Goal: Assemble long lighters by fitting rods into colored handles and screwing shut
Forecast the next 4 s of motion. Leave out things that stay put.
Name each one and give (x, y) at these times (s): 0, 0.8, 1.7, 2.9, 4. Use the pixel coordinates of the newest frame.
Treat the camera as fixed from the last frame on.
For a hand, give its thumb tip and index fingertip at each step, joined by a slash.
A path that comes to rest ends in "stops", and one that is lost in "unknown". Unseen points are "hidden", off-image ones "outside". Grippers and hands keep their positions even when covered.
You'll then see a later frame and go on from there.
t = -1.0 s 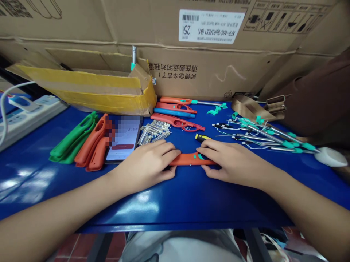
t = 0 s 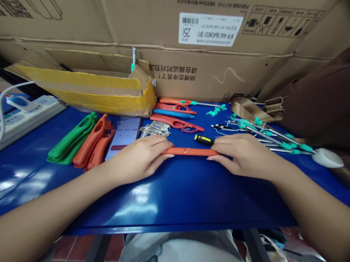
orange long lighter with teal trigger: (189, 151) (189, 167) (187, 159) (193, 164) (202, 163)
black and yellow screwdriver: (206, 140) (206, 140) (206, 140) (236, 116) (232, 133)
left hand: (172, 155)/(175, 150) (184, 178)/(190, 164) (178, 167)/(185, 161) (173, 169)/(182, 159) (179, 165)/(187, 157)
right hand: (211, 156)/(216, 158) (201, 174)/(192, 160) (204, 165)/(203, 166) (223, 125)/(233, 117) (227, 136)/(225, 131)

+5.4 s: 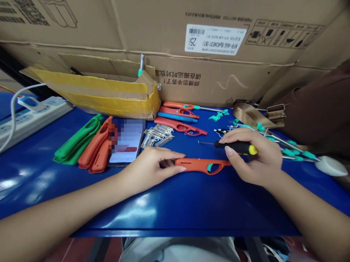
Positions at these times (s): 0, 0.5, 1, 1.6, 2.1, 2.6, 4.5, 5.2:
black and yellow screwdriver: (234, 147) (239, 135) (226, 142) (226, 142) (227, 149) (216, 148) hidden (203, 158)
tiny silver screw: (199, 143) (191, 152) (184, 162) (183, 161) (181, 171) hidden hidden hidden
left hand: (185, 168)/(187, 157) (185, 166)/(188, 152) (183, 166)/(187, 165) (182, 166)/(184, 164) (185, 175)/(187, 166) (188, 181)/(195, 166) (187, 182)/(195, 170) (187, 182)/(194, 171)
right hand: (226, 150)/(224, 146) (247, 126)/(245, 125) (232, 129)/(231, 133) (233, 132)/(231, 133) (230, 143)/(227, 135) (222, 129)/(216, 138) unknown

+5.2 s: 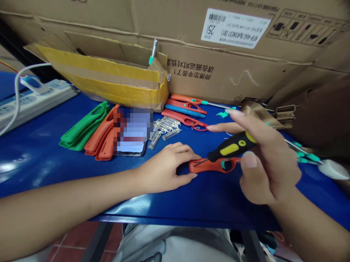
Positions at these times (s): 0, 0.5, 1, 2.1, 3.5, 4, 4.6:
orange long lighter with teal trigger: (213, 165) (211, 166) (211, 167) (213, 165) (205, 167) (204, 166) (202, 167)
black and yellow screwdriver: (224, 149) (220, 157) (226, 157) (227, 146) (224, 155) (226, 158) (223, 158)
right hand: (233, 155)/(233, 115) (227, 164)/(217, 138) (223, 160)/(218, 124) (222, 153)/(224, 112) (216, 165)/(215, 141) (221, 163)/(217, 138) (213, 166)/(208, 146)

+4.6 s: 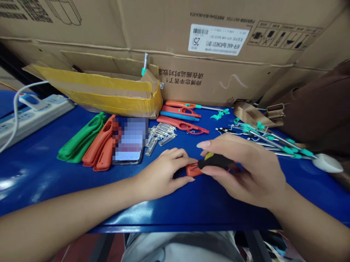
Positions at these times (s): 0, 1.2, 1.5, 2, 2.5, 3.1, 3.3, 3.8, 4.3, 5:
orange long lighter with teal trigger: (198, 170) (198, 170) (198, 171) (198, 171) (207, 168) (209, 170) (204, 169) (194, 166) (185, 155) (184, 149)
black and yellow screwdriver: hidden hidden hidden hidden hidden hidden hidden (222, 136) (221, 143) (216, 142)
left hand: (193, 178)/(199, 166) (194, 178)/(198, 169) (194, 178)/(199, 166) (193, 178)/(200, 166) (194, 178)/(197, 168) (193, 180)/(198, 169) (181, 176)/(191, 164) (189, 174)/(192, 163) (179, 160)/(183, 152) (182, 156)/(185, 147)
right hand: (204, 169)/(197, 151) (204, 163)/(200, 142) (203, 171)/(198, 152) (203, 174)/(195, 145) (213, 166)/(196, 145) (211, 163)/(200, 144) (222, 156)/(218, 132) (219, 142)/(216, 135) (234, 148)/(232, 143) (223, 149)/(218, 150)

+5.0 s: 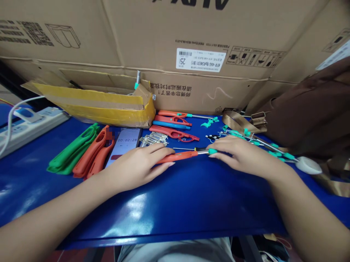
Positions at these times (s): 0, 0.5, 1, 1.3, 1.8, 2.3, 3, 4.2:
orange long lighter with teal trigger: (174, 157) (174, 164) (174, 170) (174, 167) (176, 171) (176, 171) (183, 145) (172, 112)
left hand: (171, 163)/(175, 155) (178, 169)/(169, 178) (174, 176)/(177, 170) (177, 173)/(177, 173) (175, 176)/(179, 168) (177, 176)/(180, 169) (164, 156)/(163, 140) (168, 172)/(171, 165)
right hand: (210, 156)/(207, 157) (199, 165)/(198, 162) (197, 168)/(200, 168) (200, 166)/(198, 163) (196, 171)/(200, 174) (194, 173)/(194, 170) (192, 152)/(191, 145) (174, 118)/(174, 111)

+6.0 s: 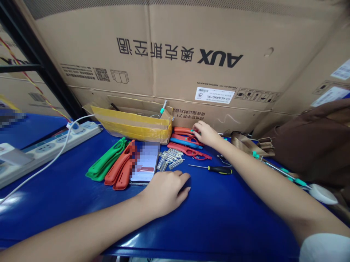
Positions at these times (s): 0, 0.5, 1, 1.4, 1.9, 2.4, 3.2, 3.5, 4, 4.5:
red slotted handle half: (185, 137) (187, 137) (198, 141) (198, 176) (197, 182) (206, 171) (198, 199) (203, 197) (200, 193) (198, 190)
red handle half: (185, 139) (187, 139) (198, 144) (199, 179) (199, 186) (198, 192) (196, 179) (202, 177) (201, 173) (201, 173)
left hand: (187, 186)/(189, 179) (187, 187)/(190, 180) (189, 177)/(194, 163) (193, 183)/(192, 169) (194, 183)/(195, 174) (192, 196)/(193, 161) (193, 183)/(193, 175) (199, 205)/(199, 191) (194, 197)/(194, 189) (192, 193)/(191, 186)
right hand: (192, 134)/(192, 128) (194, 145)/(194, 141) (212, 149)/(213, 149) (214, 181)/(215, 181) (216, 189)/(218, 187) (221, 165)/(218, 169) (212, 186)/(218, 190) (227, 165)/(225, 166) (252, 162)/(251, 161) (249, 149)/(249, 147)

